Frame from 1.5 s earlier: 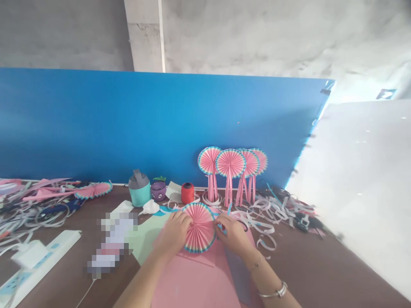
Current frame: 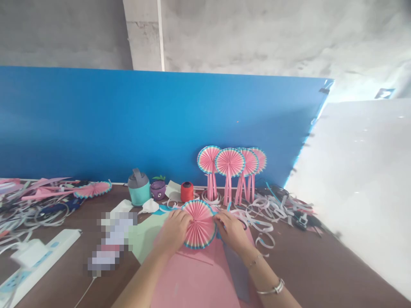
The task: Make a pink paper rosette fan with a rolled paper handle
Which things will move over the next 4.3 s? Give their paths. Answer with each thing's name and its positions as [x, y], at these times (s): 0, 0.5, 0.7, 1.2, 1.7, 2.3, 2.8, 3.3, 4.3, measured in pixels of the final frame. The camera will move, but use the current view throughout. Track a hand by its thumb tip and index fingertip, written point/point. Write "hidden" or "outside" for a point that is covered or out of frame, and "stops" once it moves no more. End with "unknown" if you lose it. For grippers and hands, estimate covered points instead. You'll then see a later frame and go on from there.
pink pleated paper rosette with blue edge: [198, 223] [197, 224] [197, 225] [197, 229] [198, 233] [198, 234] [198, 235] [199, 235] [191, 232]
left hand: [186, 222]/[191, 224] [188, 223]/[192, 223] [191, 227]/[195, 222] [199, 232]/[193, 227] [195, 234]/[193, 231] [195, 234]/[194, 234] [195, 233]/[195, 235] [196, 236]/[196, 234] [183, 230]/[187, 228]
right hand: [218, 218]/[215, 223] [216, 220]/[213, 226] [216, 222]/[213, 227] [215, 226]/[211, 230] [220, 236]/[215, 238] [203, 231]/[203, 234] [206, 232]/[204, 235] [215, 240]/[211, 239] [236, 213]/[231, 211]

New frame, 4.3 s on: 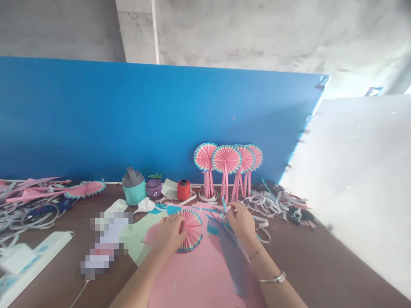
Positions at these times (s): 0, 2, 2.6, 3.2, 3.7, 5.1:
thin white tape roll: hidden [232, 210] [207, 216] [199, 208] [198, 207] [205, 210]
left hand: [180, 228]/[184, 226] [183, 223]/[188, 223] [201, 222]/[201, 228] [192, 216]/[195, 217] [192, 213]/[194, 215] [195, 216]/[193, 207]
right hand: [233, 210]/[228, 208] [243, 199]/[240, 200] [221, 208]/[217, 204] [212, 216]/[209, 214] [233, 204]/[231, 207] [204, 224]/[195, 225]

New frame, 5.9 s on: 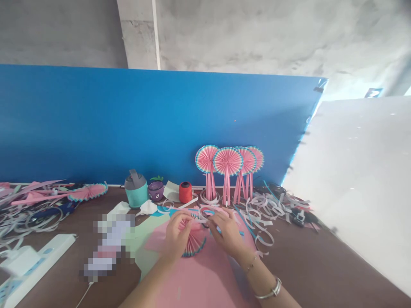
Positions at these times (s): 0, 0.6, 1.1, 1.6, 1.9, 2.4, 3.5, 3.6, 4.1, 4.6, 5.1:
thin white tape roll: [213, 215] [212, 214] [212, 213] [215, 215] [213, 213] [217, 215] [233, 222] stops
left hand: [191, 220]/[192, 223] [190, 219]/[191, 223] [190, 219]/[191, 223] [189, 220]/[191, 221] [188, 219]/[190, 221] [187, 218]/[188, 220] [186, 222]/[184, 206] [186, 228]/[184, 214] [184, 235]/[183, 217] [190, 226]/[190, 215] [192, 231]/[193, 220]
right hand: [210, 220]/[207, 227] [213, 219]/[206, 223] [213, 219]/[206, 221] [214, 216]/[206, 225] [212, 218]/[211, 232] [217, 215]/[214, 226] [213, 220]/[207, 218] [210, 229]/[201, 218] [207, 250]/[193, 219] [206, 225]/[202, 211] [207, 233]/[203, 235]

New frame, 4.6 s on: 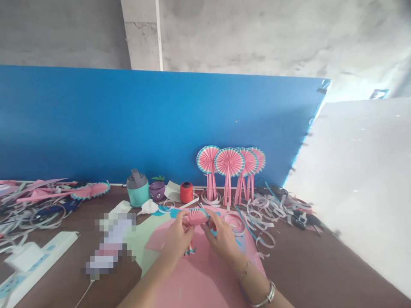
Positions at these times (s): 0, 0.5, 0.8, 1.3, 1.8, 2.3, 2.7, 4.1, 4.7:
pink pleated paper rosette with blue edge: [192, 231] [194, 234] [194, 237] [193, 239] [193, 241] [193, 244] stops
left hand: [190, 226]/[190, 215] [193, 231]/[194, 220] [195, 241]/[200, 225] [198, 241]/[200, 225] [203, 239]/[201, 226] [201, 239]/[205, 230] [199, 239]/[206, 228] [200, 242]/[205, 230] [202, 243]/[204, 228]
right hand: [207, 225]/[203, 211] [208, 233]/[204, 235] [214, 234]/[209, 235] [216, 237]/[211, 239] [215, 237]/[210, 240] [214, 236]/[209, 237] [215, 235]/[209, 237] [212, 233]/[206, 235] [212, 234]/[209, 239]

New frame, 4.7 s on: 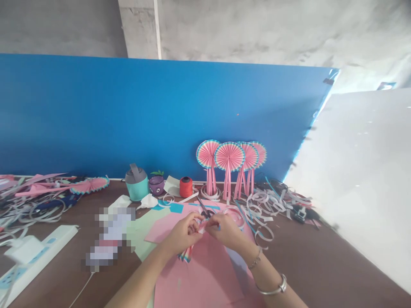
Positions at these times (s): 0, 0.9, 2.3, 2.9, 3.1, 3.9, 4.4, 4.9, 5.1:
left hand: [201, 236]/[203, 222] [193, 233]/[196, 220] [203, 233]/[202, 223] [200, 236]/[204, 226] [200, 235]/[204, 225] [201, 231]/[202, 224] [202, 236]/[204, 224] [195, 239]/[202, 226] [189, 232]/[195, 221]
right hand: [211, 228]/[208, 232] [215, 217]/[217, 224] [211, 225]/[209, 230] [211, 228]/[208, 232] [210, 228]/[206, 232] [212, 223]/[206, 226] [213, 223]/[208, 226] [214, 226]/[209, 227] [219, 219]/[218, 222]

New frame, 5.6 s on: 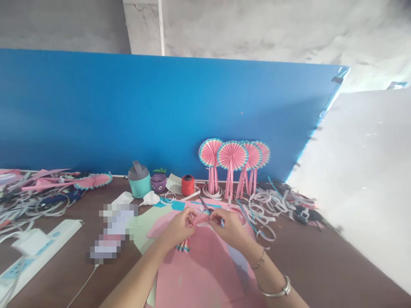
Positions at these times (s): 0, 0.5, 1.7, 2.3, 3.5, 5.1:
pink pleated paper rosette with blue edge: [189, 233] [190, 234] [191, 236] [191, 237] [192, 228] [194, 222]
left hand: [190, 231]/[196, 219] [194, 233]/[200, 221] [200, 231]/[202, 222] [203, 227]/[202, 225] [203, 219]/[199, 212] [198, 210]/[196, 208]
right hand: [214, 222]/[212, 226] [212, 222]/[209, 225] [212, 221]/[210, 226] [212, 222]/[210, 226] [221, 207]/[218, 211] unknown

